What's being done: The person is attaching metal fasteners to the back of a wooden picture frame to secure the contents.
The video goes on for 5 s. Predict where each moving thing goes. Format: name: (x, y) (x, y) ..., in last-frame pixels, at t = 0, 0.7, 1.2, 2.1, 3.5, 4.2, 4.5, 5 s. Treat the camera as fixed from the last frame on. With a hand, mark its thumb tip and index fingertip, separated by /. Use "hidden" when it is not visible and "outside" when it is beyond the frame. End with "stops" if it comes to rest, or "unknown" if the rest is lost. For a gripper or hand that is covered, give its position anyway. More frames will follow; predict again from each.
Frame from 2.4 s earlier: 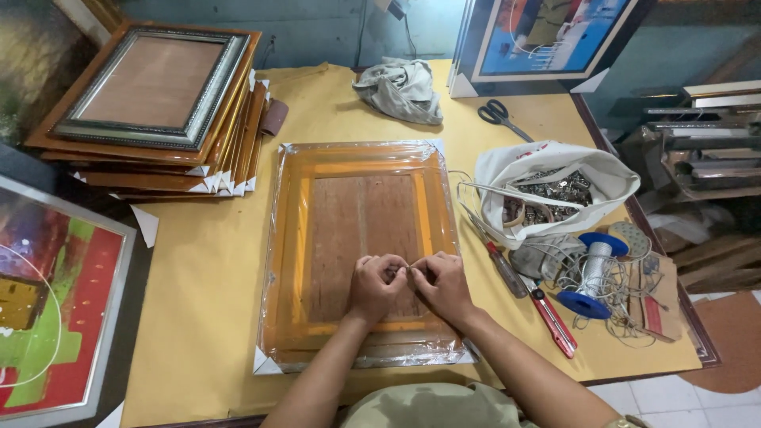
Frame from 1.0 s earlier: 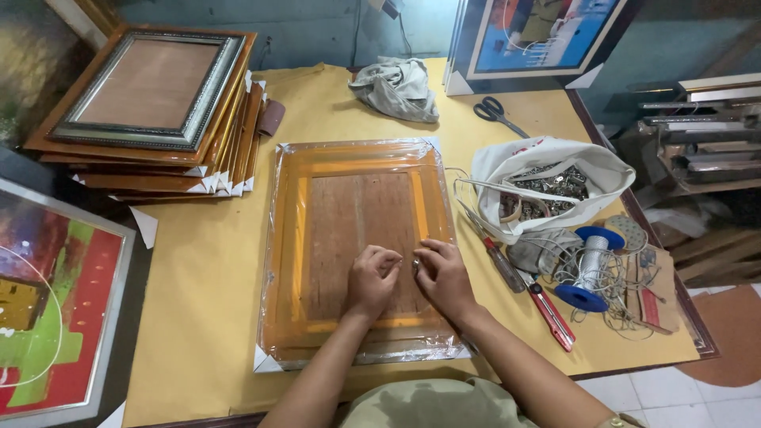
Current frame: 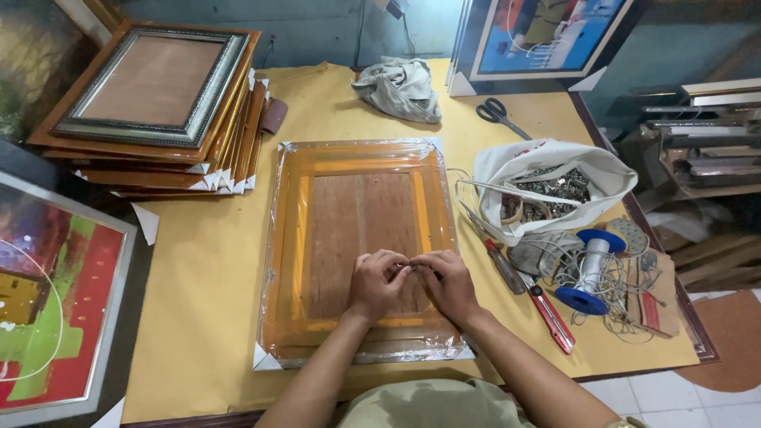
right hand: (418, 266)/(412, 263) (417, 268)/(413, 262) (413, 269)/(415, 269) (413, 279)/(414, 275) (427, 264)/(422, 253) (417, 264)/(413, 261) (425, 259)/(420, 258) (461, 247)/(459, 237)

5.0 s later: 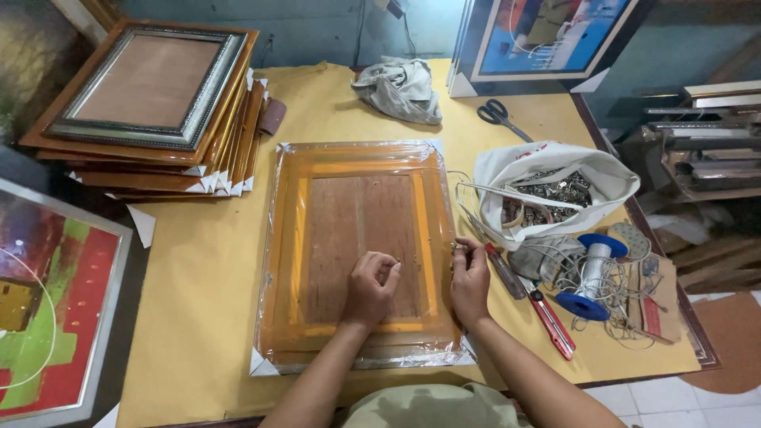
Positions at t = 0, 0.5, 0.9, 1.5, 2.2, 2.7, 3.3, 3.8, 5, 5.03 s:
small metal hanger fastener: (398, 264) (409, 273) stops
left hand: (398, 269)/(396, 270) (406, 279)/(408, 274) (407, 281)/(410, 277) (409, 283)/(410, 279) (400, 283)/(402, 279) (403, 284)/(403, 281) (404, 278)/(402, 278) (399, 270)/(400, 272) (402, 280)/(404, 278) (402, 281)/(404, 278)
right hand: (462, 252)/(459, 242) (414, 272)/(414, 260) (415, 276)/(417, 267) (415, 277)/(420, 270) (409, 277)/(410, 281) (408, 284)/(407, 280) (411, 283)/(407, 277) stops

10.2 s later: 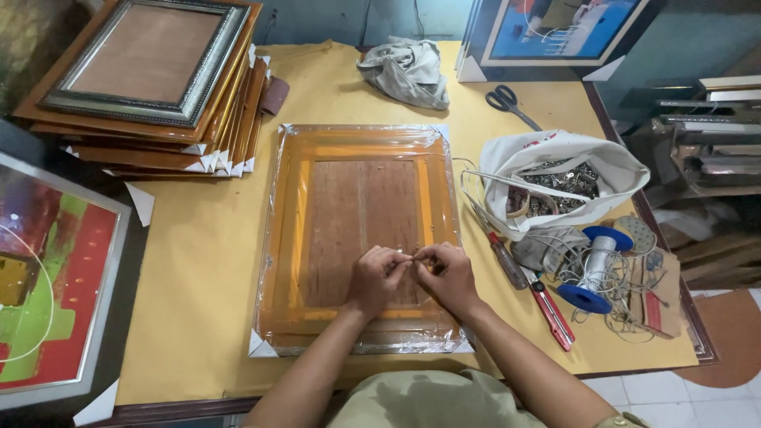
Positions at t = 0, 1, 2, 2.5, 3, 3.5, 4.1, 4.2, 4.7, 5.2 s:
small metal hanger fastener: (411, 257) (411, 265) (405, 256) (409, 261) (410, 263) (410, 262) (399, 260) (399, 263) (392, 264) (403, 259)
left hand: (408, 264)/(409, 264) (409, 269)/(407, 267) (405, 268)/(403, 266) (407, 267)/(405, 265) (405, 263)/(404, 263) (405, 261)/(401, 263) (387, 253)/(386, 257) (387, 254)/(386, 258) (387, 262)/(381, 265) (400, 266)/(400, 263)
right hand: (416, 266)/(416, 259) (413, 271)/(414, 265) (412, 268)/(410, 260) (413, 269)/(410, 262) (412, 269)/(412, 262) (419, 266)/(413, 262) (406, 263)/(399, 250) (407, 264)/(401, 256) (414, 262)/(410, 259) (418, 262)/(412, 254)

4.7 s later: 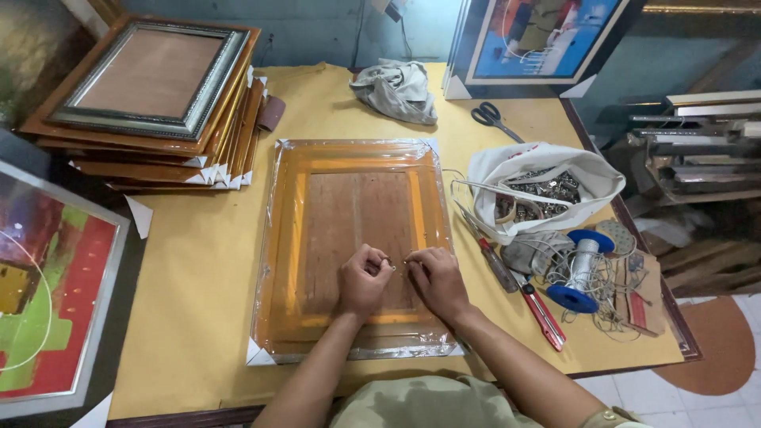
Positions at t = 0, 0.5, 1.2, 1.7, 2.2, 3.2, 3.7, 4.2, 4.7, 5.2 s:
small metal hanger fastener: (390, 265) (401, 260) (407, 260) (406, 261) (405, 262) (400, 259) (403, 262) (405, 261) (388, 265) (388, 265)
left hand: (386, 263)/(379, 266) (398, 267)/(398, 263) (405, 263)/(404, 256) (406, 264)/(404, 260) (401, 266)/(399, 262) (396, 261)/(396, 262) (400, 265)/(398, 266) (401, 265)/(398, 266) (374, 249)/(375, 251) (377, 250)/(377, 251)
right hand: (411, 264)/(407, 261) (415, 264)/(409, 256) (415, 269)/(409, 262) (411, 268)/(410, 262) (409, 264)/(408, 260) (407, 266)/(408, 260) (406, 265)/(407, 260) (409, 262)/(408, 261) (423, 249)/(422, 239) (405, 249)/(416, 250)

